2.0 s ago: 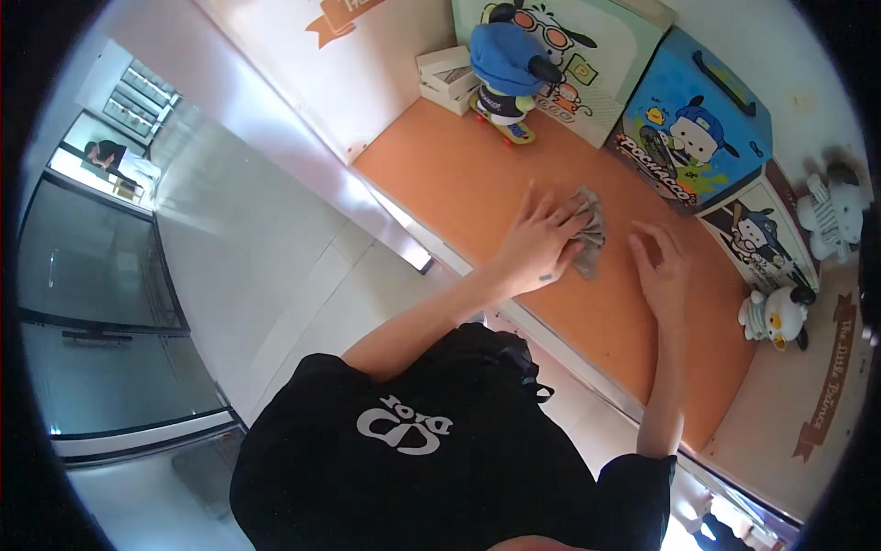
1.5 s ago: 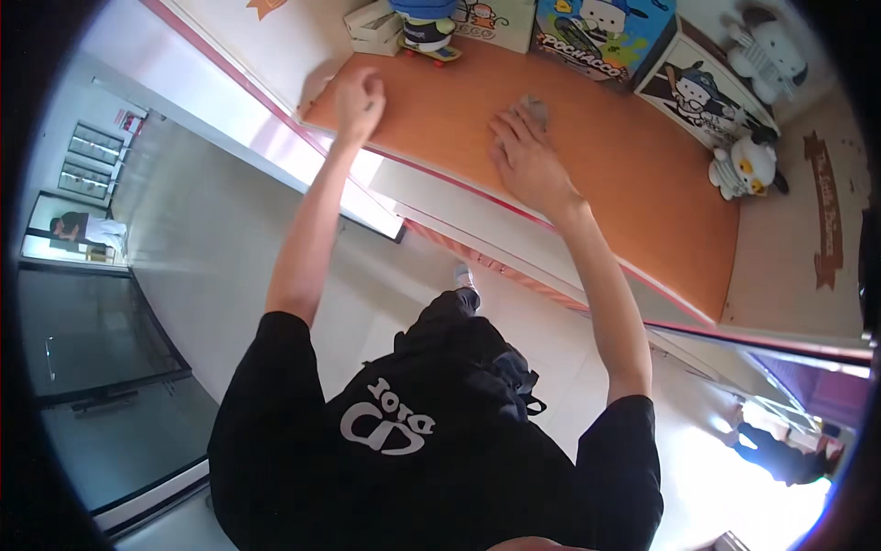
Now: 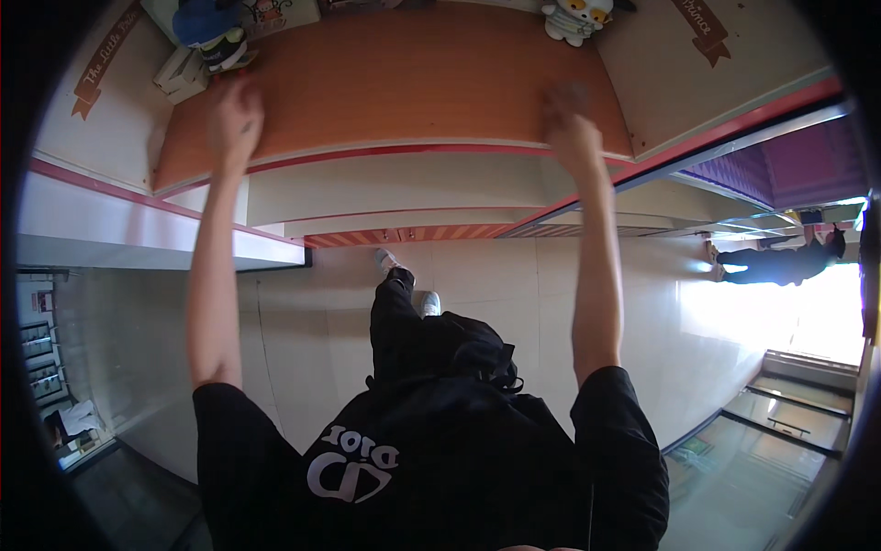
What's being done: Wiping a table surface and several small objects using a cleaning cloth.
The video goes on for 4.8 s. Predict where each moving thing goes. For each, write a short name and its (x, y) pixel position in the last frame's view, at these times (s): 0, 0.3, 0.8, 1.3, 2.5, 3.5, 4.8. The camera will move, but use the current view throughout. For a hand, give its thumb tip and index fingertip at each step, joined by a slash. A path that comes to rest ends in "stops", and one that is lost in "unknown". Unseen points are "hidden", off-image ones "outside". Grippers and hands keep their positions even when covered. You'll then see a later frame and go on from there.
grey cleaning cloth: (564, 103) (488, 95) (488, 85) (507, 78) (737, 38) (662, 86) (513, 87)
left hand: (252, 96)/(251, 79) (393, 93)/(390, 84) (383, 94)/(379, 88) (376, 93)/(372, 87) (386, 97)/(389, 94) (378, 101)/(381, 99) (371, 104)/(371, 102)
right hand: (545, 120)/(532, 99) (477, 122)/(461, 95) (473, 109)/(467, 92) (485, 106)/(478, 91) (737, 71)/(731, 45) (665, 105)/(661, 81) (491, 115)/(488, 86)

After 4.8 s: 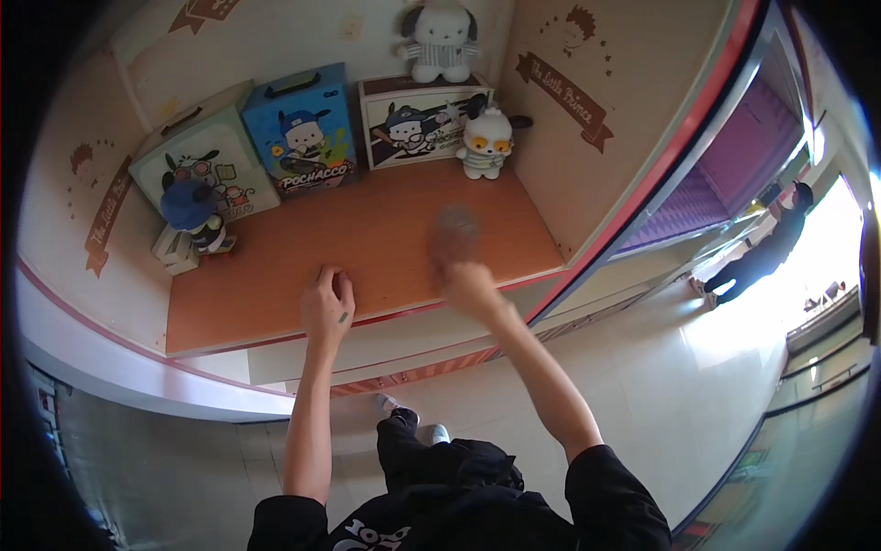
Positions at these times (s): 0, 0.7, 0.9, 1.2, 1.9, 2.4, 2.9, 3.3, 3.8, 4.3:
grey cleaning cloth: (453, 237) (446, 250) (482, 229) (458, 239) (470, 201) (433, 173) (395, 233) (377, 192) (372, 203) (366, 214)
left hand: (339, 282)/(339, 279) (339, 279)/(339, 277) (343, 276)/(344, 274) (341, 278)/(341, 276) (348, 273)/(348, 273) (349, 272)/(348, 270) (348, 273)/(346, 270) (347, 272)/(346, 272) (399, 253)/(400, 241) (397, 227)/(404, 217)
right hand: (440, 268)/(432, 242) (453, 283)/(441, 265) (475, 251)/(468, 230) (462, 261)/(453, 250) (451, 224)/(450, 208) (401, 208)/(413, 177) (393, 276)/(382, 253) (347, 225)/(358, 193) (372, 297)/(366, 264) (365, 266)/(363, 241)

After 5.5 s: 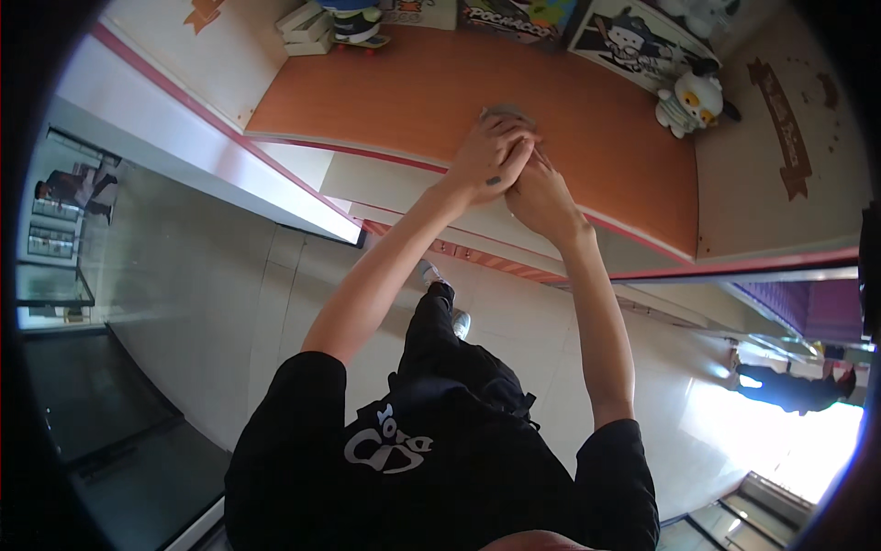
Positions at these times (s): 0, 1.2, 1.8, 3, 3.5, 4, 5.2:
grey cleaning cloth: (507, 118) (414, 110) (353, 133) (422, 102) (381, 96) (367, 97) (332, 88)
yellow toy skateboard: (362, 41) (372, 54) (377, 79) (375, 90) (394, 97) (394, 89) (391, 77)
left hand: (529, 143)/(536, 146) (394, 119)/(387, 127) (328, 133)/(333, 140) (398, 123)/(394, 102) (372, 118)/(369, 98) (353, 122)/(347, 106) (312, 101)/(307, 95)
right hand: (504, 177)/(498, 160) (398, 57)/(395, 75) (433, 91)/(432, 111) (424, 115)/(427, 137) (427, 117)/(428, 136) (429, 105)/(426, 126) (428, 108)/(412, 99)

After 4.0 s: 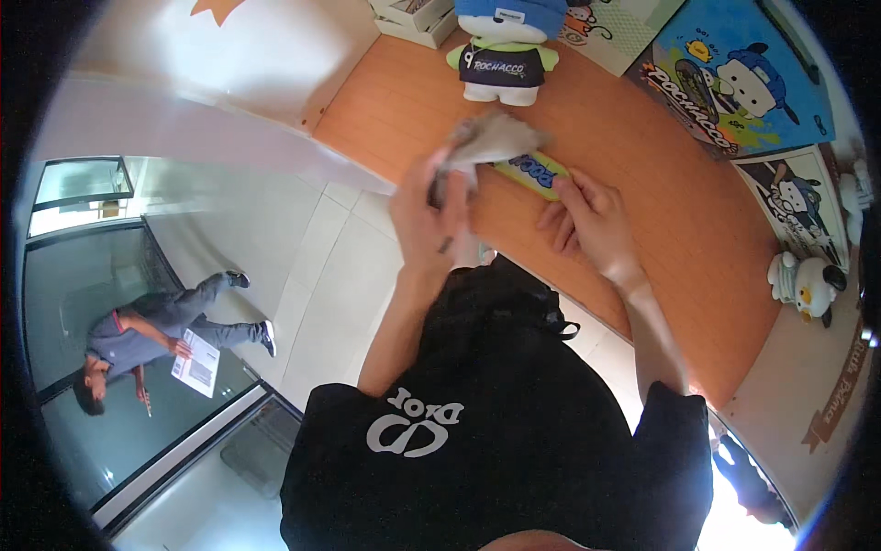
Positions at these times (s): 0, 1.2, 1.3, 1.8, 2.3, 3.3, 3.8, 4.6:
grey cleaning cloth: (485, 143) (435, 102) (436, 108) (509, 134) (462, 114) (562, 152) (666, 163) (678, 170)
yellow toy skateboard: (529, 168) (533, 157) (586, 179) (711, 268) (737, 274) (619, 183) (656, 226) (656, 216)
left hand: (459, 176)/(454, 149) (404, 117)/(398, 102) (403, 117)/(397, 104) (492, 180)/(492, 156) (456, 167)/(456, 138) (549, 174)/(551, 144) (630, 203)/(651, 184) (632, 197)/(658, 189)
right hand: (560, 180)/(547, 200) (559, 187)/(542, 165) (602, 209)/(589, 185) (701, 270)/(706, 247) (725, 281)/(730, 255) (620, 204)/(619, 168) (656, 183)/(636, 175) (658, 187)/(638, 175)

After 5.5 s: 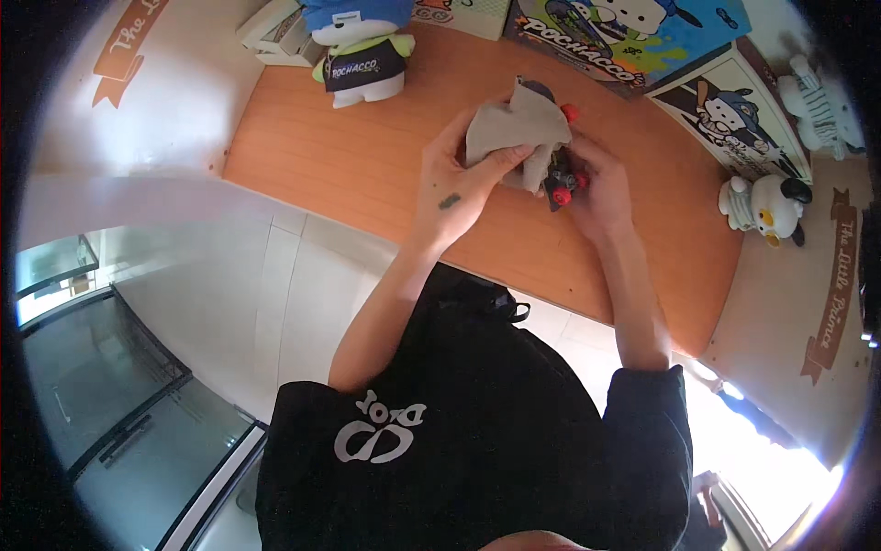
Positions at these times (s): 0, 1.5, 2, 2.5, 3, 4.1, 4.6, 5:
grey cleaning cloth: (515, 134) (486, 140) (480, 138) (474, 141) (403, 139) (408, 139) (386, 156) (400, 156)
yellow toy skateboard: (557, 163) (513, 164) (515, 158) (512, 156) (487, 157) (473, 184) (476, 173) (488, 161)
left hand: (523, 148)/(507, 107) (488, 151)/(500, 132) (468, 149)/(479, 126) (454, 147)/(463, 122) (395, 144)/(392, 144) (414, 147)/(395, 139) (374, 160)/(365, 145) (400, 169)/(386, 153)
right hand: (565, 128)/(536, 121) (492, 170)/(513, 116) (502, 179)/(514, 136) (502, 178)/(512, 139) (514, 162)/(523, 159) (498, 181)/(501, 190) (486, 170)/(480, 135) (504, 171)/(510, 131)

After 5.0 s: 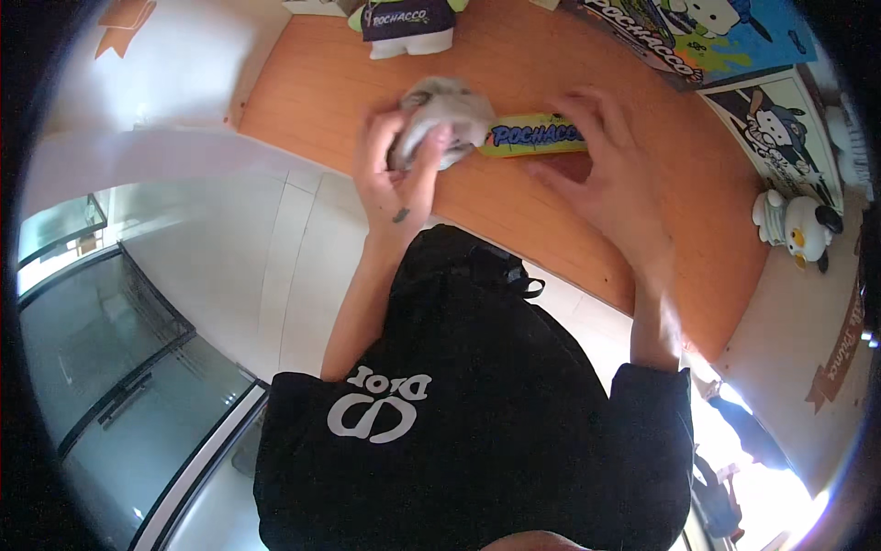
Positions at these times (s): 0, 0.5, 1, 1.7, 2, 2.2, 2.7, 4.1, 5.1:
grey cleaning cloth: (443, 118) (464, 115) (468, 120) (452, 117) (455, 106) (463, 110) (327, 109) (338, 85) (333, 100)
yellow toy skateboard: (534, 135) (525, 142) (538, 142) (618, 146) (712, 212) (720, 226) (578, 68) (498, 12) (498, 12)
dog figure with blue cap: (407, 14) (407, 14) (407, 14) (407, 14) (407, 14) (407, 14) (407, 14) (407, 14) outside
left hand: (442, 132)/(427, 114) (472, 133)/(462, 113) (465, 136)/(453, 118) (455, 131)/(440, 118) (466, 123)/(453, 106) (468, 122)/(459, 105) (318, 112)/(304, 103) (345, 96)/(332, 87) outside
right hand: (550, 147)/(561, 107) (536, 159)/(538, 124) (549, 158)/(549, 126) (636, 185)/(637, 157) (712, 251)/(722, 228) (720, 258)/(729, 238) (678, 137)/(684, 105) (637, 137)/(635, 115) (642, 135)/(637, 119)

